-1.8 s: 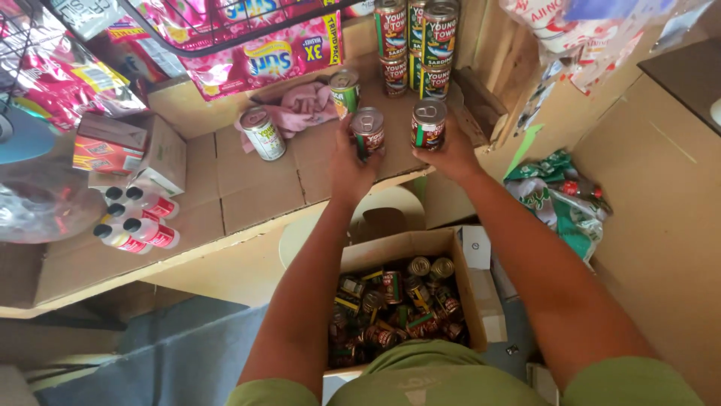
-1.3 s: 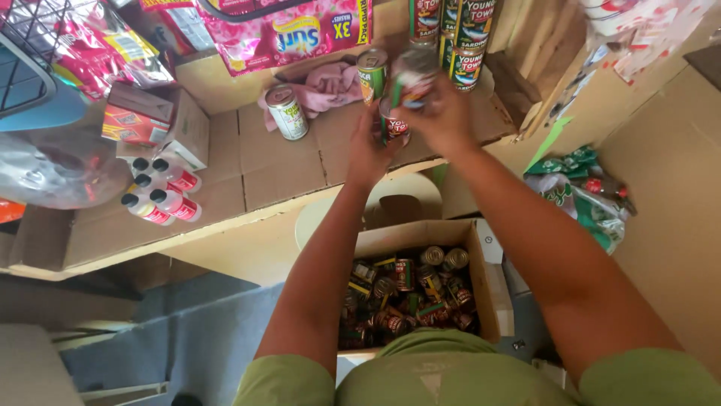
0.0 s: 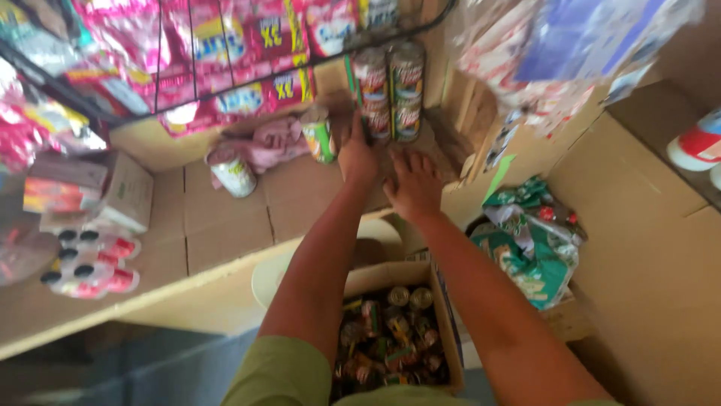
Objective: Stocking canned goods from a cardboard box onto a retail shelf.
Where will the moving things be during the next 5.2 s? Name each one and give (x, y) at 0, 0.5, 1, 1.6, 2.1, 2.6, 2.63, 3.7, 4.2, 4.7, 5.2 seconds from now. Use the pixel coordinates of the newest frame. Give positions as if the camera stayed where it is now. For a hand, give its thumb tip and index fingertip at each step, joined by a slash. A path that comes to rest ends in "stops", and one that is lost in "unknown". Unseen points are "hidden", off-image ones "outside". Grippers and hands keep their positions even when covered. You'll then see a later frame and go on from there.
red Young's Town sardine can: (376, 122) hidden hidden hidden hidden hidden hidden (308, 139) stops
green sardine can with yellow stripe: hidden hidden hidden hidden hidden (375, 306) (373, 308) (267, 191) hidden hidden hidden
red sardine can with green stripe: hidden hidden (387, 336) (391, 331) (396, 313) (397, 328) (397, 328) (303, 185) hidden hidden hidden
left hand: (383, 138)/(356, 106) (377, 236)/(384, 218) (363, 326)/(350, 298) (377, 306)/(358, 286) (373, 296)/(377, 296) (387, 315)/(370, 300) (386, 317)/(370, 301) (280, 198)/(250, 168) (323, 288)/(322, 271) (337, 334)/(333, 313) (347, 306)/(341, 302)
right hand: (387, 180)/(394, 146) (390, 191)/(391, 165) (395, 338)/(394, 314) (397, 339)/(396, 316) (386, 325)/(395, 302) (385, 333)/(395, 311) (385, 333)/(394, 313) (304, 192)/(314, 151) (341, 283)/(344, 260) (374, 354)/(373, 329) (371, 352)/(376, 322)

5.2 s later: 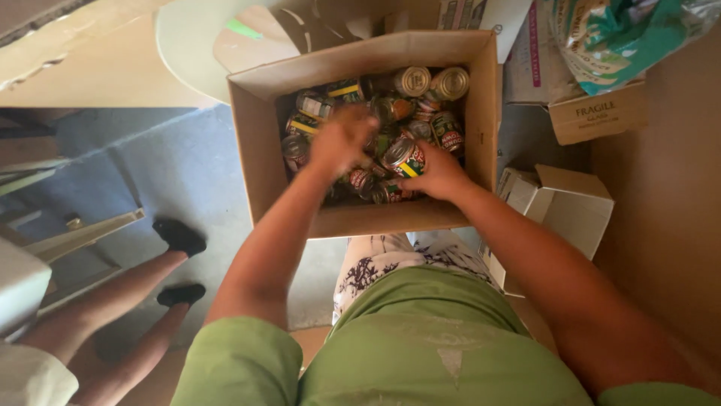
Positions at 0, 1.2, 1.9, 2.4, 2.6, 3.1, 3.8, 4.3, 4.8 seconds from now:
green Young's Town sardine can: hidden (376, 69) outside outside outside outside outside outside outside
green Young's Town sardine can: (406, 159) (473, 59) outside outside outside outside outside outside outside
left hand: (368, 129)/(358, 120) (403, 132)/outside outside outside outside outside outside outside outside
right hand: (400, 188)/(407, 147) (448, 83)/(444, 4) outside outside outside outside outside outside unknown

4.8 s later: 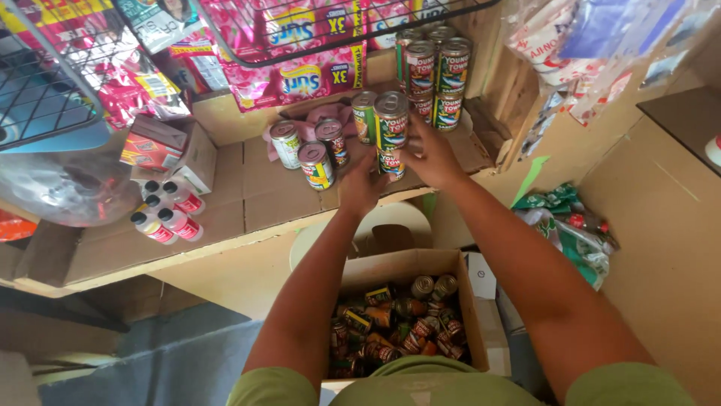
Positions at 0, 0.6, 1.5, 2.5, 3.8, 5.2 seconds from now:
green Young's Town sardine can: (392, 161) (448, 138) hidden hidden hidden (443, 131)
green Young's Town sardine can: (392, 121) (460, 96) hidden hidden hidden (447, 94)
red Young's Town sardine can: hidden hidden hidden hidden (382, 249) (368, 148)
red-orange Young's Town sardine can: hidden hidden hidden hidden (419, 260) (398, 144)
left hand: (392, 178)/(375, 145) (442, 156)/(430, 122) (445, 195)/(445, 191) (425, 327)/(408, 315) (379, 248)/(383, 237) (361, 156)/(343, 136)
right hand: (396, 156)/(409, 111) (449, 166)/(483, 122) (455, 191)/(469, 176) (434, 336)/(429, 317) (413, 256)/(409, 249) (391, 161)/(406, 127)

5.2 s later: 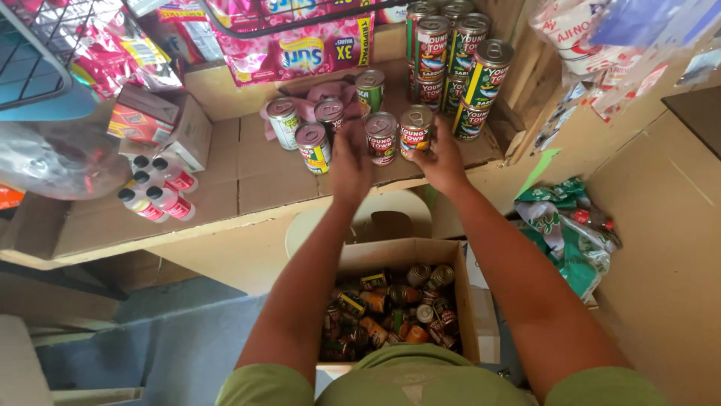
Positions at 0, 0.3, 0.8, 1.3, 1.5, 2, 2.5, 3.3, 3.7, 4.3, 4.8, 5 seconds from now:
red Young's Town sardine can: (382, 139) (384, 133) (386, 136) (395, 151) (395, 154) (399, 153) (440, 118) (449, 120) hidden hidden hidden hidden
red-orange Young's Town sardine can: (416, 133) (418, 132) (421, 134) (408, 110) (397, 113) (401, 108) (447, 76) (455, 83) hidden hidden hidden hidden
left hand: (374, 148)/(353, 123) (393, 156)/(359, 131) (398, 157)/(362, 126) (405, 166)/(377, 136) (403, 166)/(377, 136) (404, 164)/(382, 130) (439, 139)/(422, 100) (446, 135)/(430, 104) (432, 164)/(426, 144) (413, 311)/(412, 301) (414, 288)/(412, 270) (407, 288)/(410, 273)
right hand: (407, 153)/(427, 114) (409, 154)/(430, 115) (411, 155)/(432, 117) (407, 130)/(426, 89) (394, 138)/(413, 89) (410, 149)/(427, 108) (449, 150)/(458, 135) (453, 152)/(457, 142) (447, 177)/(447, 171) (441, 330)/(431, 328) stops

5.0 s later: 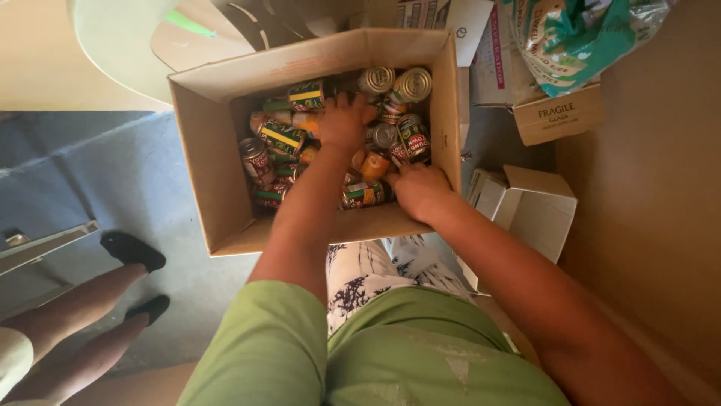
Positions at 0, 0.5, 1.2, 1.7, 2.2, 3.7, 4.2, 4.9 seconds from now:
yellow and white can: hidden hidden (375, 200) (378, 194) (387, 197) outside outside outside
light green and orange can: hidden hidden (404, 94) (349, 129) (381, 161) stops
left hand: (356, 124)/(359, 99) (391, 102)/(362, 69) (415, 117)/(399, 83) (349, 119)/(346, 110) (342, 138)/(331, 129) outside outside (13, 198)/outside
right hand: (400, 186)/(391, 179) (400, 180)/(392, 163) (388, 224)/(386, 181) (386, 222)/(388, 176) (389, 223)/(398, 184) outside unknown

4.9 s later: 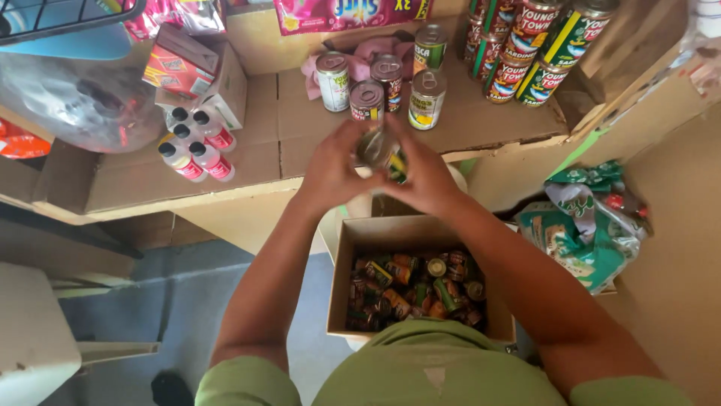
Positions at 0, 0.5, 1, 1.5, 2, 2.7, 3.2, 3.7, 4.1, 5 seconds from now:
green sardine can with yellow stripe: (367, 103) (365, 111) (333, 126) (416, 124) (428, 105) (433, 113) (431, 114) (444, 101) (451, 85) (448, 64)
green sardine can with yellow stripe: (383, 155) (439, 131) (394, 130) (461, 108) (471, 102) (467, 64) (445, 64) (455, 53) (463, 41) (452, 16)
light green can with orange picture: (429, 50) (429, 50) (429, 50) (429, 50) (429, 50) (429, 50) (429, 50) (419, 44) (405, 35) (354, 60)
left hand: (381, 177)/(376, 127) (374, 130)/(352, 109) (355, 137)/(314, 120) (430, 144)/(399, 114) (427, 135)/(408, 91) (438, 135)/(417, 100) (438, 133)/(419, 96) (421, 95)/(409, 57) (412, 71)/(388, 52) (421, 96)/(400, 73)
right hand: (380, 187)/(393, 118) (422, 146)/(433, 112) (387, 146)/(387, 109) (445, 125)/(473, 80) (456, 127)/(474, 90) (431, 89)/(489, 35) (424, 99)/(462, 50) (435, 98)/(459, 69) (439, 107)/(456, 85) (434, 82)/(454, 60)

